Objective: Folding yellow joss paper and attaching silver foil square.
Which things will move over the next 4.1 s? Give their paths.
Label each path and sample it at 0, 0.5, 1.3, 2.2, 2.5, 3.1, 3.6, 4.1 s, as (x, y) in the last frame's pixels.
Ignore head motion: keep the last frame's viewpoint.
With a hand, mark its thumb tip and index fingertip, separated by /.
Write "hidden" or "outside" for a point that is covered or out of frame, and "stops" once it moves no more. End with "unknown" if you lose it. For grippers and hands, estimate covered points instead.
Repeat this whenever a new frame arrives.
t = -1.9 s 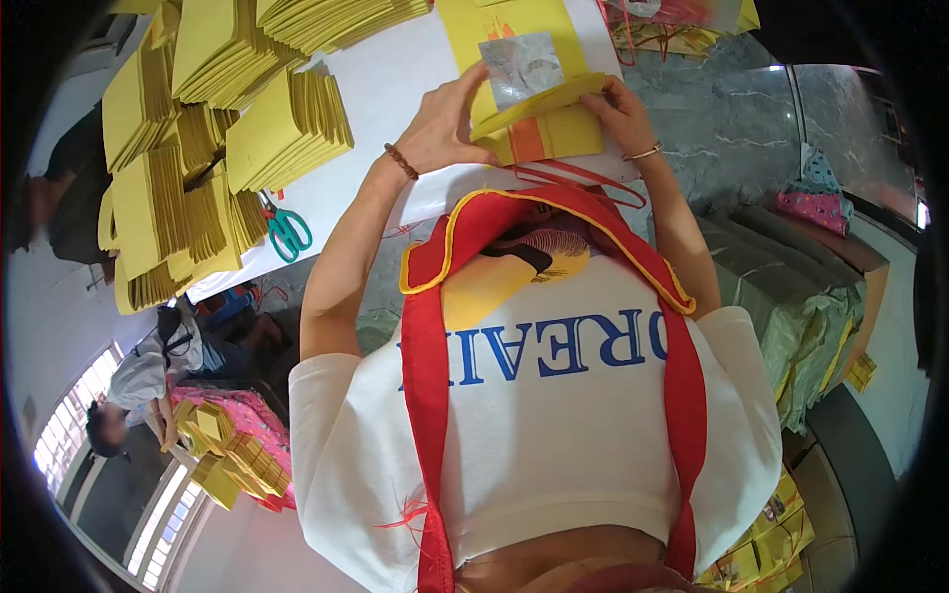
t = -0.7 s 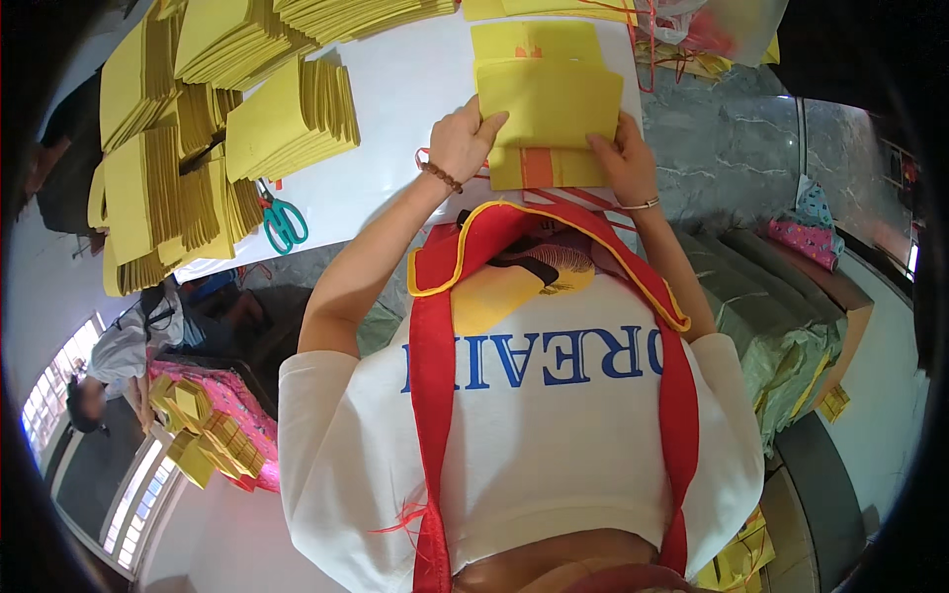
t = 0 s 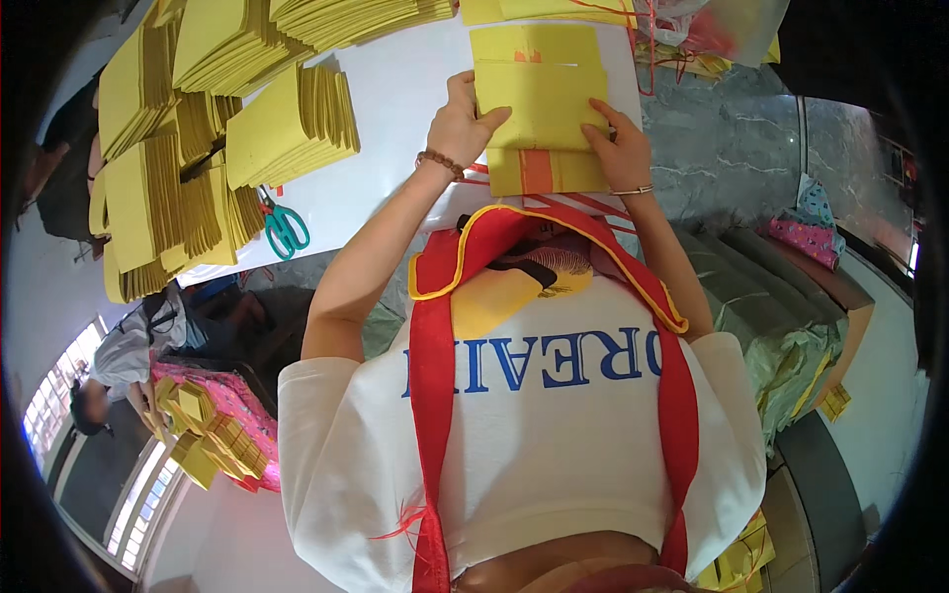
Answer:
yellow joss paper sheet with silver foil: (543, 107) (551, 108) (558, 108) (287, 114) (294, 116) (284, 121) stops
left hand: (506, 108)/(478, 86) (559, 145)/(573, 105) (557, 128)/(555, 110) (273, 154)/(279, 114) (301, 158)/(293, 119) (307, 155)/(284, 117) (316, 148)/(296, 116) (319, 148)/(309, 120)
right hand: (586, 128)/(593, 102) (585, 130)/(590, 106) (609, 97)/(602, 67) (602, 115)/(599, 93) (601, 129)/(598, 107) (379, 140)/(354, 113) (353, 143)/(333, 118) (361, 166)/(330, 146)

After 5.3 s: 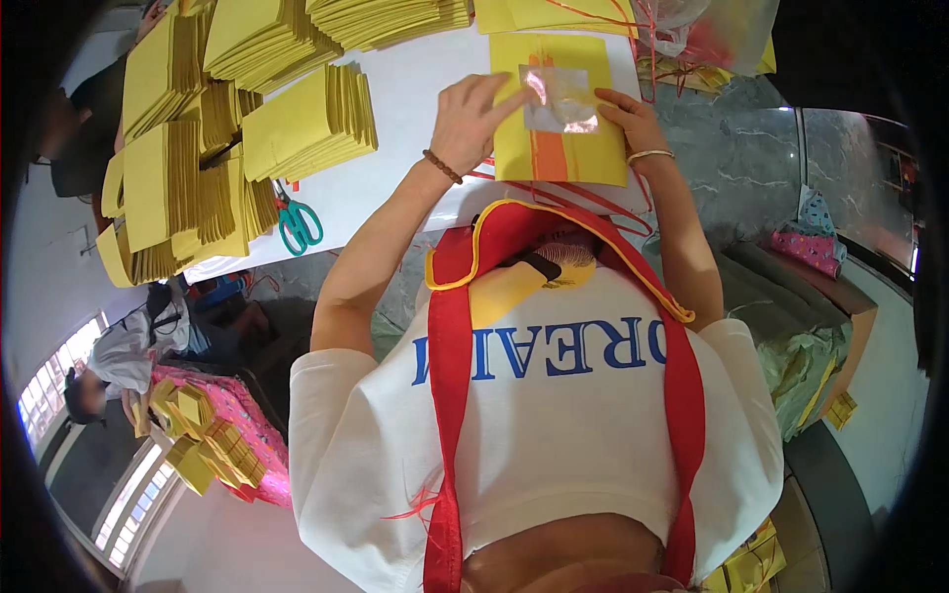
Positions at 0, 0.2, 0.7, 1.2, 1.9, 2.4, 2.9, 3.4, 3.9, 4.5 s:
yellow joss paper sheet with silver foil: (558, 110) (551, 114) (545, 98) (545, 82) (538, 86) (542, 86) (539, 83) (540, 84) (538, 86) (464, 99)
left hand: (498, 120)/(519, 89) (507, 142)/(526, 120) (511, 137)/(518, 122) (509, 103)/(488, 79) (490, 94)/(488, 76) (561, 118)/(564, 82) (558, 122)/(557, 82) (533, 134)/(541, 92) (542, 121)/(555, 90) (433, 122)/(445, 88)
right hand: (600, 105)/(593, 93) (615, 121)/(610, 101) (591, 148)/(585, 128) (587, 111)/(597, 79) (581, 107)/(581, 85) (580, 107)/(580, 84) (546, 136)/(565, 93) (559, 121)/(573, 83) (573, 96)/(583, 61) (584, 64)/(572, 39)

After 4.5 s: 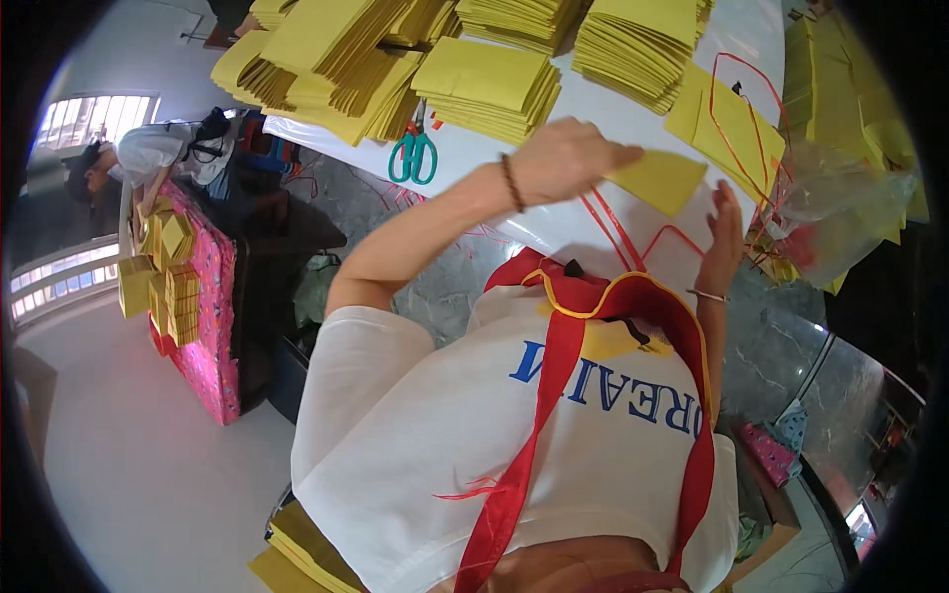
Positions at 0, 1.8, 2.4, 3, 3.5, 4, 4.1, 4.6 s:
stack of folded yellow joss paper: (485, 89) (496, 85) (496, 84) (521, 114) (541, 142) (570, 141) (577, 137) (567, 148)
left hand: (602, 169)/(629, 153) (468, 72)/(471, 64) (464, 81)/(463, 66) (459, 98)/(478, 93) (508, 174)/(471, 90) (500, 143)/(485, 75) (473, 111)/(489, 67) (508, 141)/(513, 100)
right hand: (726, 208)/(727, 184) (523, 85)/(525, 89) (523, 83)/(527, 91) (565, 143)/(590, 105) (578, 184)/(615, 110) (614, 158)/(604, 137) (634, 164)/(602, 148) (608, 148)/(567, 130)

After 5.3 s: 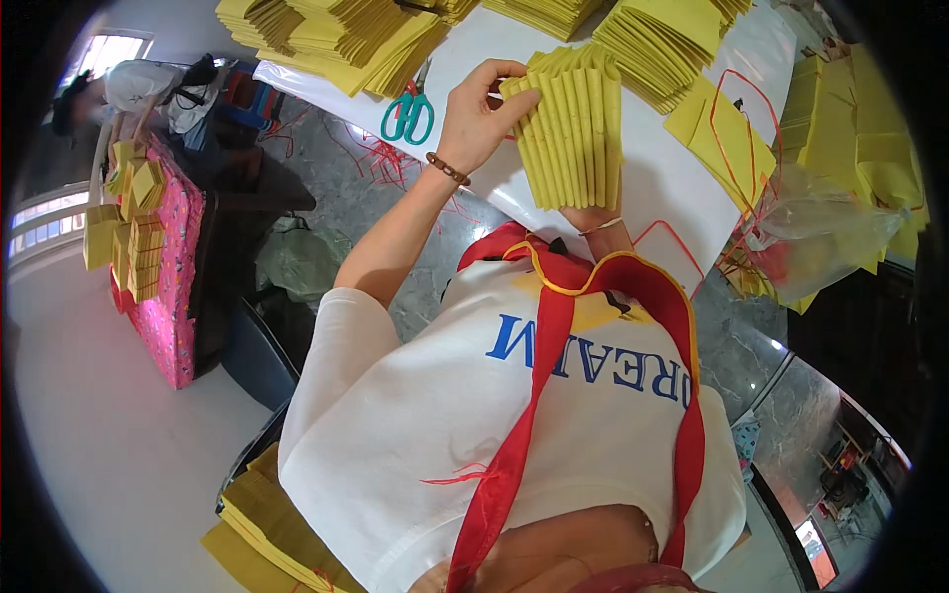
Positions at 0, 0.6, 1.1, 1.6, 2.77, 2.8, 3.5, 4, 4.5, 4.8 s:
stack of folded yellow joss paper: (569, 130) (564, 129) (562, 131) (550, 116) (510, 44) stops
long red plastic ribbon: (658, 225) (658, 225) (658, 225) (658, 225) (658, 225) (658, 225) (658, 225) (638, 225) (740, 329) (749, 308)
left hand: (531, 95)/(524, 73) (540, 97)/(516, 77) (545, 96)/(505, 81) (499, 105)/(488, 74) (450, 20)/(454, 23) (449, 19)/(453, 23) (526, 177)/(528, 141) (541, 172)/(554, 148) (591, 240)/(611, 231) (623, 276)/(656, 247)
right hand: (603, 137)/(566, 119) (598, 136)/(560, 119) (599, 145)/(561, 125) (586, 141)/(574, 121) (535, 37)/(536, 42) (536, 38)/(537, 42) (592, 119)/(593, 106) (635, 264)/(668, 237) (759, 312)/(759, 311) (754, 285)/(755, 283)

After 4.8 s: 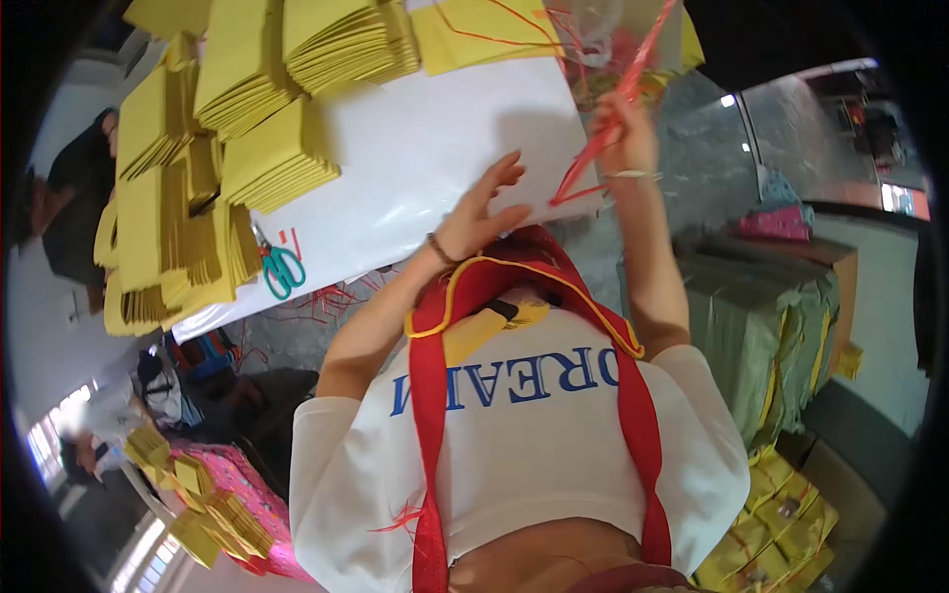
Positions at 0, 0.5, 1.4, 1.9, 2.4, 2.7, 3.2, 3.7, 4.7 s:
stack of folded yellow joss paper: (279, 154) (279, 154) (279, 154) (279, 154) (279, 154) (279, 154) (279, 154) (296, 156) (311, 141)
long red plastic ribbon: (611, 122) (481, 137) (477, 82) (542, 115) (479, 33) outside outside (455, 1) (480, 30)
left hand: (519, 210)/(518, 162) (445, 165)/(451, 148) (477, 113)/(477, 97) (515, 226)/(527, 214) (496, 195)/(495, 163) (477, 216)/(477, 194) (297, 204)/(279, 192) (246, 173)/(233, 182) (276, 162)/(278, 159)
right hand: (617, 96)/(617, 93) (528, 97)/(527, 93) (490, 88)/(503, 114) (547, 86)/(539, 87) unknown

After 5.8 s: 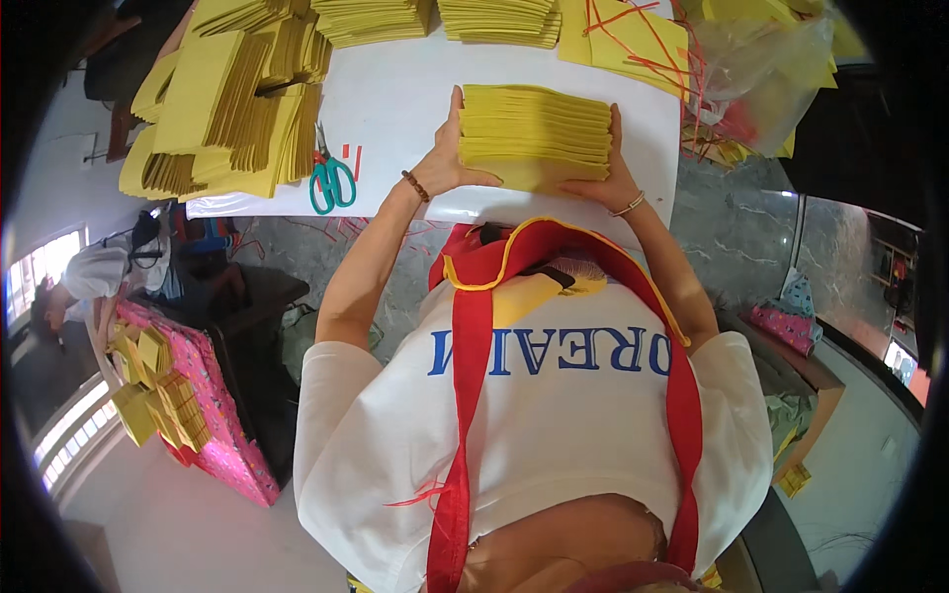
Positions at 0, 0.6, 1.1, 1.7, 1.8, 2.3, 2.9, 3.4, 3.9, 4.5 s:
stack of folded yellow joss paper: (535, 135) (542, 137) (543, 134) (532, 101) (526, 108) (549, 122) (542, 124) (545, 129) (553, 131) (526, 131)
left hand: (500, 181)/(451, 88) (503, 188)/(462, 92) (509, 180)/(464, 84) (526, 147)/(461, 78) (516, 147)/(443, 75) (529, 178)/(477, 80) (531, 168)/(478, 88) (537, 121)/(517, 53) (543, 173)/(580, 78) (508, 136)/(516, 38)
right hand: (559, 185)/(612, 102) (560, 187)/(619, 105) (563, 179)/(607, 105) (587, 139)/(571, 113) (599, 152)/(578, 115) (542, 179)/(591, 88) (540, 158)/(575, 89) (540, 163)/(574, 92) (534, 164)/(559, 94) (573, 101)/(548, 73)

